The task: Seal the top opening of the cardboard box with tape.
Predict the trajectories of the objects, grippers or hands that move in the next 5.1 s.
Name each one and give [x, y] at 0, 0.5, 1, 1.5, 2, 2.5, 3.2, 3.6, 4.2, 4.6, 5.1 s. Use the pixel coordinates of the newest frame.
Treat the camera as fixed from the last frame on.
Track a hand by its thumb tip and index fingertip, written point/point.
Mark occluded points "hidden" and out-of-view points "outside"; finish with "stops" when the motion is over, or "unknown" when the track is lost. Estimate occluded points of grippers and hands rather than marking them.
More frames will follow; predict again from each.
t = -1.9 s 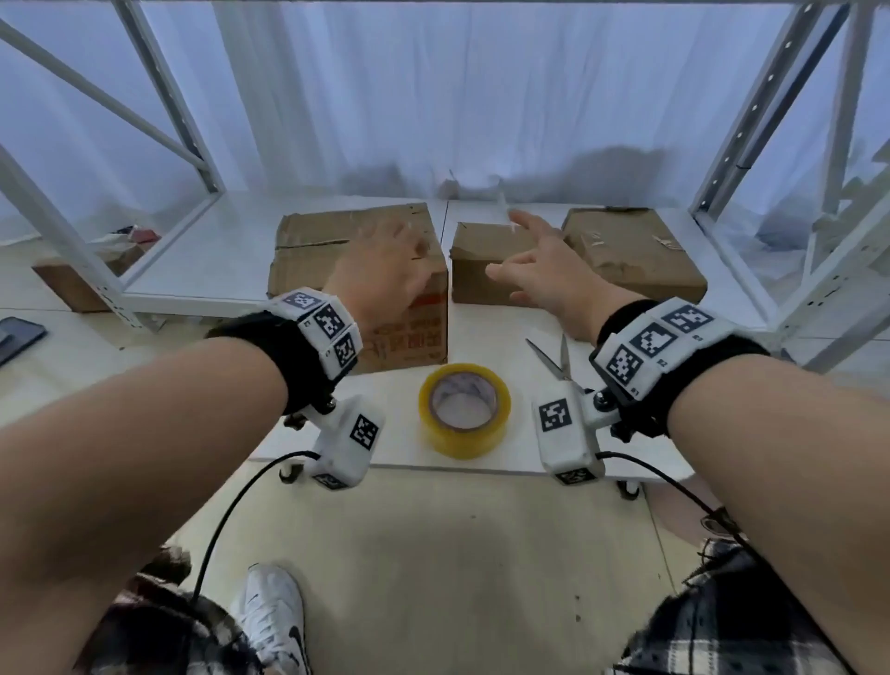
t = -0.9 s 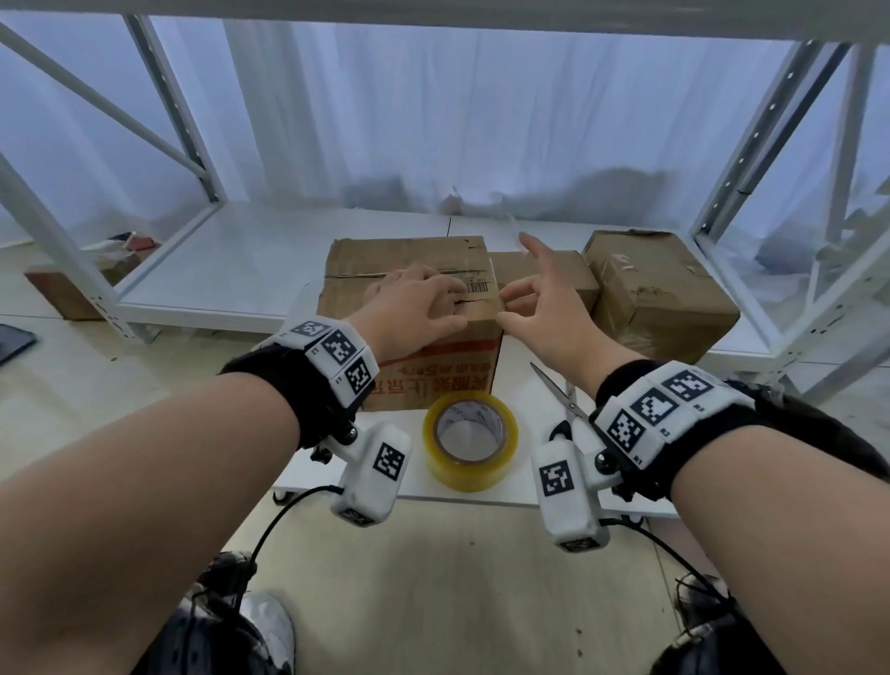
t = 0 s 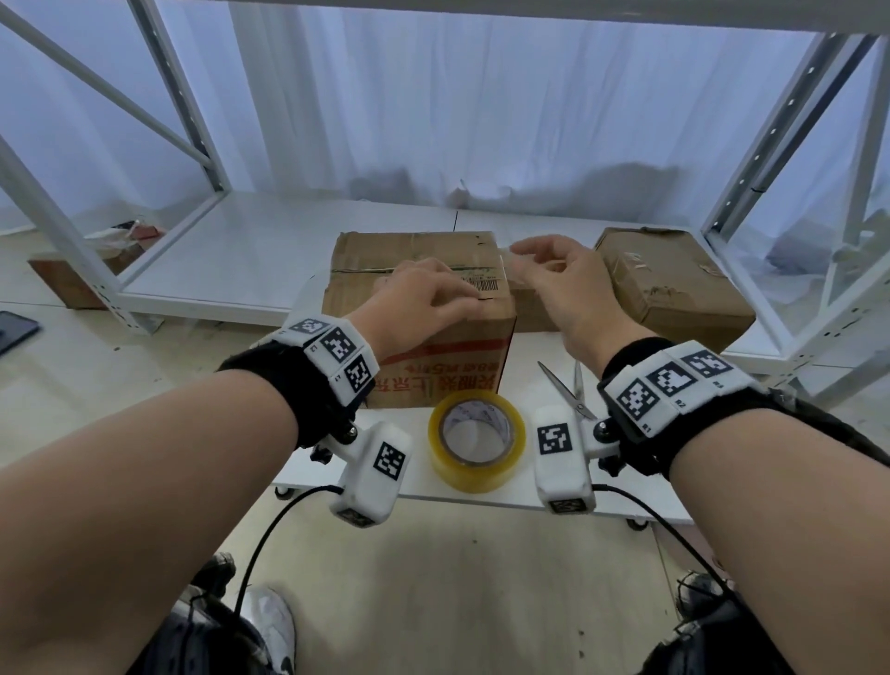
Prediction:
short strip of clear tape: [506, 264] [486, 286] [482, 302] [458, 309] [463, 308] [462, 308] [452, 300] [449, 299] [457, 294] [470, 293] [476, 298]
left hand: [481, 298]/[484, 297] [475, 291]/[470, 290] [467, 295]/[463, 295] [452, 274]/[449, 282] [458, 287]/[445, 298] [468, 308]/[445, 306] [464, 324]/[434, 292] [457, 324]/[431, 291] [464, 291]/[428, 289] [468, 272]/[421, 270] [470, 313]/[444, 286]
right hand: [505, 257]/[510, 248] [494, 278]/[498, 286] [488, 277]/[492, 284] [458, 286]/[464, 294] [455, 284]/[460, 293] [451, 288]/[457, 295] [451, 301]/[458, 296] [446, 298]/[458, 290] [459, 269]/[492, 250] [459, 303]/[488, 267] [503, 306]/[525, 265]

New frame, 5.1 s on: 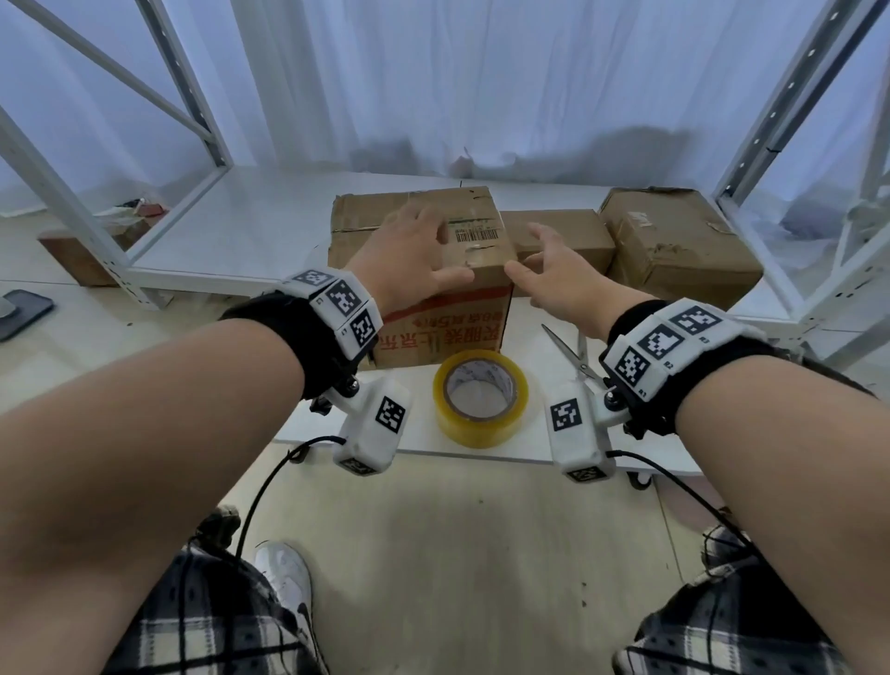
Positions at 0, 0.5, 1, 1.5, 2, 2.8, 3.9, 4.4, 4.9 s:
yellowish roll of packing tape: [480, 398] [487, 399] [540, 332] [549, 337] [559, 342] [546, 316] [518, 319] [528, 344] [509, 350]
left hand: [472, 270]/[446, 243] [496, 450]/[482, 409] [548, 347]/[539, 331] [555, 365]/[550, 342] [547, 377]/[550, 353] [573, 317]/[578, 253] [554, 304]/[557, 253] [562, 316]/[584, 281] [562, 319]/[597, 267]
right hand: [505, 263]/[527, 223] [547, 386]/[548, 348] [554, 361]/[573, 300] [553, 343]/[574, 278] [599, 289]/[598, 292] [603, 264]/[592, 272] [585, 255]/[584, 268] [603, 230]/[599, 236] [595, 228]/[591, 235]

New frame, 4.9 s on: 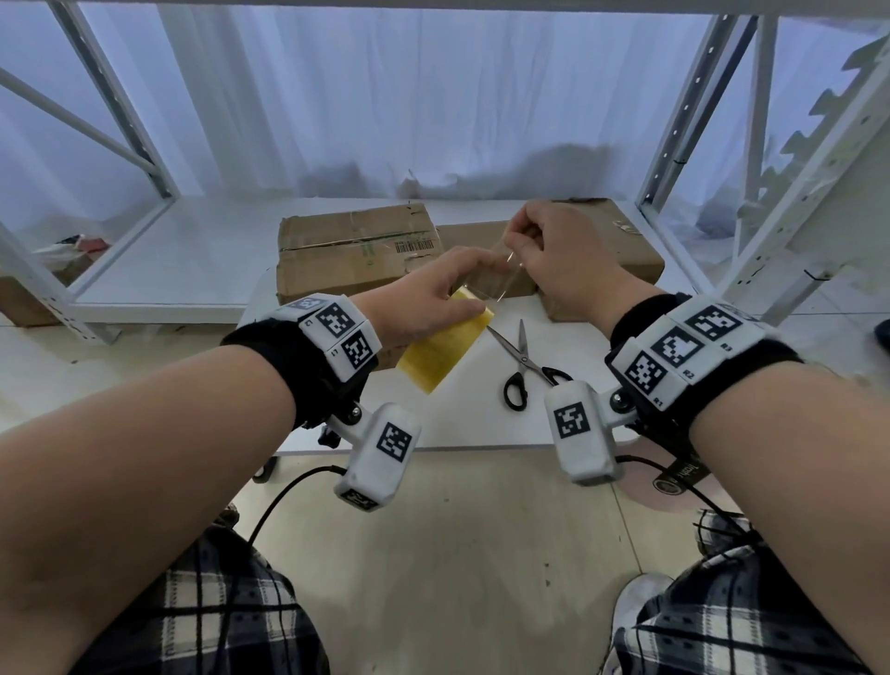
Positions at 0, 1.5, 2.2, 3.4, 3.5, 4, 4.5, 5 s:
yellowish roll of packing tape: [445, 342] [449, 381] [423, 344] [440, 362] [435, 358] [411, 361] [422, 361] [391, 357]
black-handled scissors: [524, 360] [528, 363] [549, 231] [509, 221] [518, 215] [537, 196] [545, 190] [538, 275]
left hand: [485, 310]/[511, 264] [484, 356]/[489, 311] [465, 305]/[471, 245] [463, 331]/[473, 300] [468, 330]/[474, 295] [456, 321]/[448, 283] [462, 323]/[492, 289] [435, 312]/[449, 276]
right hand: [507, 231]/[505, 237] [534, 387]/[551, 358] [525, 250]/[541, 254] [492, 290]/[506, 244] [495, 282]/[512, 237] [516, 262]/[524, 216] [511, 251]/[533, 215] [500, 274]/[514, 288]

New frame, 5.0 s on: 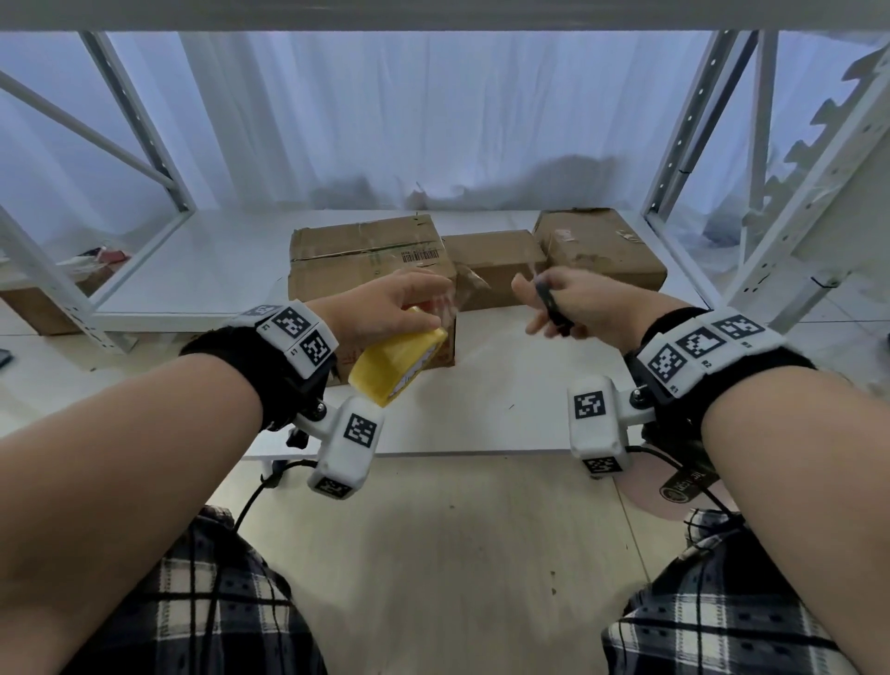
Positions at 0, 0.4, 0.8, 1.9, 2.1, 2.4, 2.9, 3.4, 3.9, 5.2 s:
yellowish roll of packing tape: [398, 362] [402, 354] [414, 362] [415, 370] [416, 369] [413, 378] [404, 381] [405, 390] [420, 411] [420, 411]
black-handled scissors: [540, 283] [516, 327] [537, 340] [523, 345] [554, 379] [547, 369] [517, 366] stops
short strip of clear tape: hidden hidden hidden [483, 291] [479, 287] [485, 306] [479, 324] [482, 326] [476, 307] [426, 245]
left hand: [441, 319]/[454, 284] [439, 313]/[441, 281] [454, 325]/[457, 283] [467, 349]/[471, 293] [464, 348]/[468, 290] [465, 362]/[474, 312] [453, 379]/[471, 330] [451, 390]/[473, 340] [455, 366]/[459, 365] [410, 242]/[404, 247]
right hand: [503, 282]/[517, 295] [517, 342]/[510, 350] [538, 356]/[531, 366] [522, 392]/[527, 375] [550, 405]/[566, 394] [538, 383]/[563, 387] [480, 350]/[492, 302] [496, 316]/[494, 320] [482, 288]/[488, 289] [446, 237]/[443, 231]

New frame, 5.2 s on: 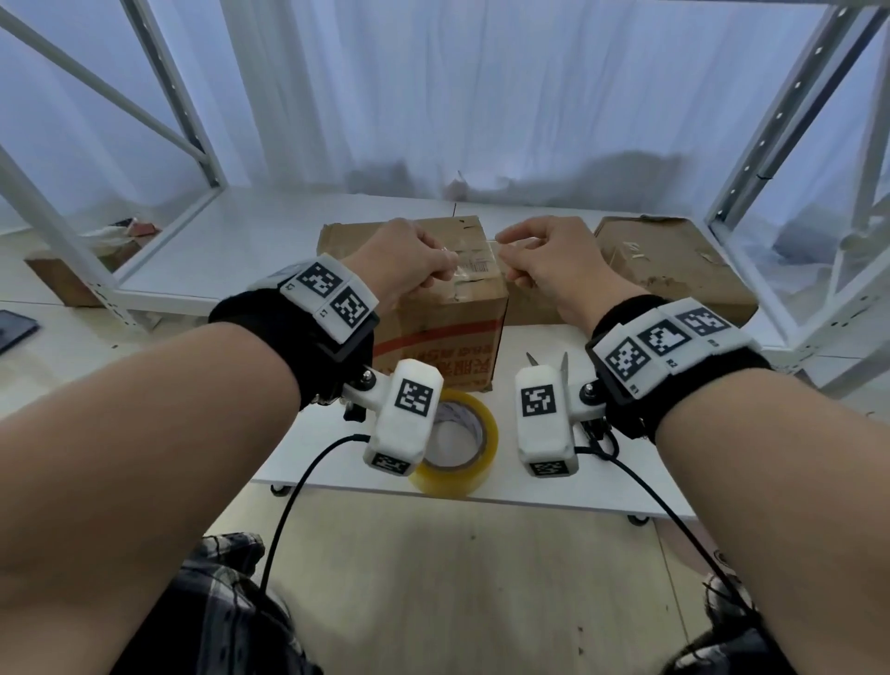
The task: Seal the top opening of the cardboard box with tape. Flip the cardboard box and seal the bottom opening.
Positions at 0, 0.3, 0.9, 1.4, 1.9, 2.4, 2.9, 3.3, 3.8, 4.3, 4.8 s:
large cardboard box with red print: [417, 306] [417, 306] [417, 306] [417, 306] [417, 306] [417, 306] [417, 306] [417, 306] [401, 310] [378, 240] [383, 271]
short strip of clear tape: [476, 259] [476, 269] [478, 278] [494, 255] [488, 275] [478, 270] [476, 274] [470, 270] hidden hidden hidden
left hand: [457, 253]/[450, 260] [456, 263]/[450, 279] [464, 273]/[444, 283] [487, 256]/[486, 260] [485, 322]/[494, 274] [485, 320]/[493, 272] [474, 327]/[469, 267] [461, 325]/[443, 257] [371, 274]/[313, 255] [269, 179]/[283, 191] [333, 228]/[275, 189]
right hand: [500, 250]/[496, 242] [498, 256]/[505, 239] [493, 266]/[508, 256] [509, 233]/[504, 227] [495, 264]/[494, 264] [481, 251]/[496, 264] [468, 289]/[488, 258] [506, 258]/[493, 292] [470, 282]/[471, 309] [470, 218]/[488, 235] [469, 255]/[485, 205]

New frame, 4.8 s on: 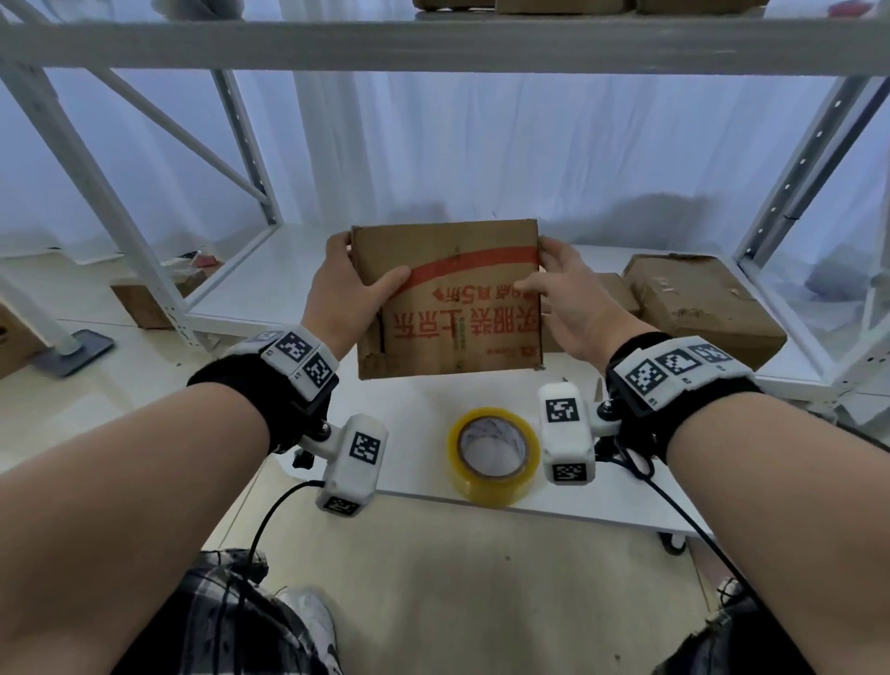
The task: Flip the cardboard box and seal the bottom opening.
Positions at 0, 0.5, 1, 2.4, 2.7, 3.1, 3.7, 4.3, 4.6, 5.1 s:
large cardboard box with red print: [448, 298] [426, 321] [439, 332] [461, 340] stops
left hand: [405, 262]/[356, 230] [358, 288]/[350, 303] [393, 299]/[372, 302] [475, 333]/[470, 330] [464, 321]/[462, 317] [472, 327]/[465, 321] [477, 322]/[468, 317] [496, 342]/[485, 329] [480, 327]/[467, 324] [474, 324]/[460, 330]
right hand: [517, 286]/[530, 244] [480, 287]/[488, 326] [464, 313]/[484, 288] [518, 343]/[523, 340] [496, 324]/[509, 327] [489, 328]/[503, 320] [499, 343]/[510, 320] [510, 344]/[515, 334] [502, 328]/[515, 329] [489, 336]/[495, 332]

